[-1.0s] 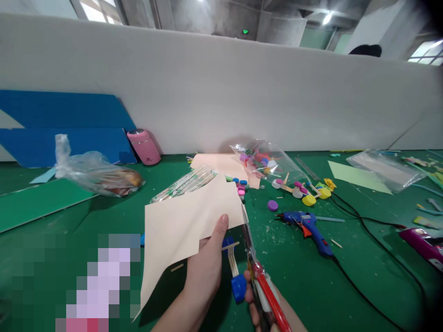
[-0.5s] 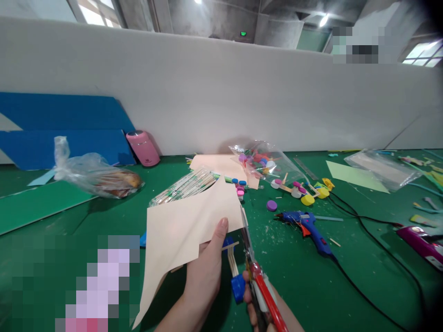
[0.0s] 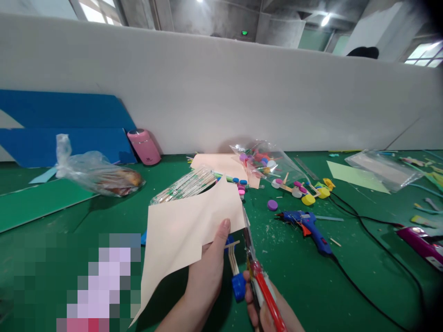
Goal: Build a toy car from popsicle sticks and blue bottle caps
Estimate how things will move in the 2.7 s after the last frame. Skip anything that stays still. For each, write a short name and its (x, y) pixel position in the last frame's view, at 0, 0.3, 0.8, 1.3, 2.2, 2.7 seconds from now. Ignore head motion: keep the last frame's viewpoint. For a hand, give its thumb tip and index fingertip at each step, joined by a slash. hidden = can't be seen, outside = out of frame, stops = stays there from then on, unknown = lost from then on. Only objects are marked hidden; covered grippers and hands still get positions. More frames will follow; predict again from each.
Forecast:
large cream paper sheet: (190, 226) (191, 226) (194, 231) (195, 236) (198, 242) (199, 244)
red and yellow handled scissors: (257, 270) (256, 269) (261, 270) (263, 270) (265, 269) (266, 267)
left hand: (229, 218)/(234, 221) (227, 218)/(231, 218) (237, 224)/(237, 220) (236, 227)/(231, 218) (241, 239)/(227, 228) (243, 242)/(234, 235)
right hand: (257, 284)/(246, 294) (254, 274)/(246, 284) (265, 274)/(255, 289) unknown

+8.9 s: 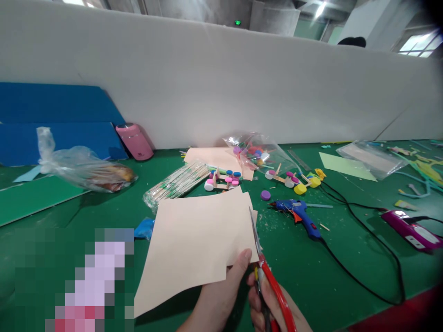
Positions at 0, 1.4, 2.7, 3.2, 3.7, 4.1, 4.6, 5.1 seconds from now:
large cream paper sheet: hidden (177, 226) (168, 225) (171, 223) (168, 217) stops
red and yellow handled scissors: (263, 265) (280, 285) (274, 259) (272, 256) (270, 253) (268, 254) (265, 256) (265, 257)
narrow cream paper strip: hidden (227, 218) (215, 235) (217, 230) (218, 226) (216, 231) (212, 236) (212, 237)
right hand: (262, 274)/(249, 284) (277, 285)/(270, 306) (279, 288)/(277, 282) (272, 283)/(286, 286) (276, 272)/(273, 280) (280, 272)/(271, 283) (273, 276)/(267, 288) (272, 279)/(274, 291)

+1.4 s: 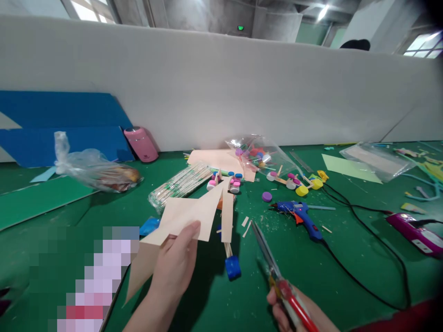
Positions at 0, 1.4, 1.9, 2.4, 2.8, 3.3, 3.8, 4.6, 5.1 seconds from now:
large cream paper sheet: (180, 224) (172, 224) (175, 222) (172, 216) (173, 216) (174, 216) (172, 216) (162, 178) (157, 205)
red and yellow handled scissors: (280, 285) (274, 260) (272, 256) (270, 253) (269, 255) (265, 256) (265, 257) (279, 239) (277, 233)
narrow cream paper strip: (227, 217) (216, 233) (218, 229) (218, 225) (217, 230) (213, 234) (213, 235) (197, 196) (210, 214)
left hand: (201, 220)/(200, 213) (191, 228)/(188, 221) (195, 225)/(193, 222) (203, 215)/(208, 222) (214, 222)/(227, 233) (210, 224)/(222, 235) (208, 228)/(218, 240) (199, 187)/(206, 187) (202, 200)/(214, 203)
right hand: (276, 284)/(270, 305) (278, 287)/(277, 281) (271, 281)/(285, 285) (274, 270)/(272, 279) (279, 270)/(271, 282) (272, 273)/(267, 286) (270, 275)/(273, 289) (281, 250)/(283, 242) (281, 241)/(281, 231)

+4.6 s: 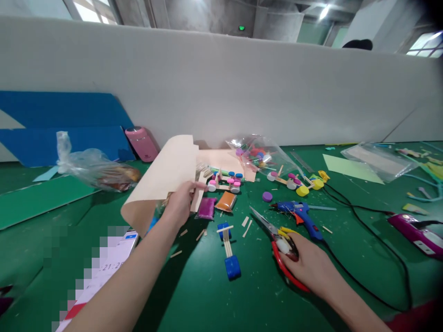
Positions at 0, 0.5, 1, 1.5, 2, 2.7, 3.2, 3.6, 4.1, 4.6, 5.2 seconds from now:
large cream paper sheet: (163, 177) (158, 204) (163, 204) stops
narrow cream paper strip: (198, 196) (210, 213) (215, 238) (231, 246) (226, 242) (225, 240) (227, 242) (227, 239) (227, 237) (235, 241) (251, 260)
left hand: (199, 186)/(206, 186) (203, 200)/(215, 203) (210, 220)/(224, 226) (219, 272)/(227, 261) (221, 274)/(234, 258) (229, 270)/(236, 256) (225, 269)/(231, 257) (222, 248)/(226, 254) (221, 246)/(225, 246) (217, 244)/(225, 247) (255, 276)/(253, 293)
right hand: (281, 250)/(283, 242) (281, 241)/(282, 230) (225, 216)/(224, 218) (232, 225)/(231, 228) (227, 226)/(222, 228) (229, 226)/(221, 227) (231, 229)/(223, 229) (231, 229)/(223, 229) (235, 227)/(227, 227) (244, 219)/(238, 220) (256, 223)/(248, 217)

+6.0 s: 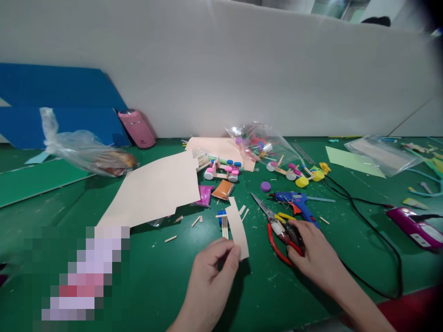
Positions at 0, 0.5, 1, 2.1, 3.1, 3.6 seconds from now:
red and yellow handled scissors: (278, 225) (287, 224) (287, 224) (287, 224) (279, 225) (287, 229)
narrow cream paper strip: (237, 230) (254, 237) (256, 254) (251, 241) (241, 235) (239, 234)
left hand: (241, 247)/(245, 266) (255, 257)/(254, 280) (258, 253)/(262, 269) (252, 245)/(252, 258) (243, 241)/(240, 255) (241, 238)/(239, 253)
right hand: (292, 243)/(288, 223) (258, 230)/(256, 233) (257, 233)/(252, 233) (266, 227)/(258, 230) (292, 243)/(286, 221) (295, 250)/(289, 229)

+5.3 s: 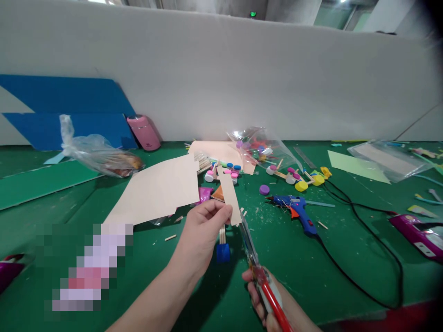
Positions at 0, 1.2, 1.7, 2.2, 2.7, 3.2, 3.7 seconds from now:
right hand: (255, 264)/(240, 281) (250, 268)/(242, 282) (250, 267)/(241, 281) (251, 270)/(241, 282) (249, 270)/(241, 282) (251, 267)/(241, 282) (251, 263)/(247, 289)

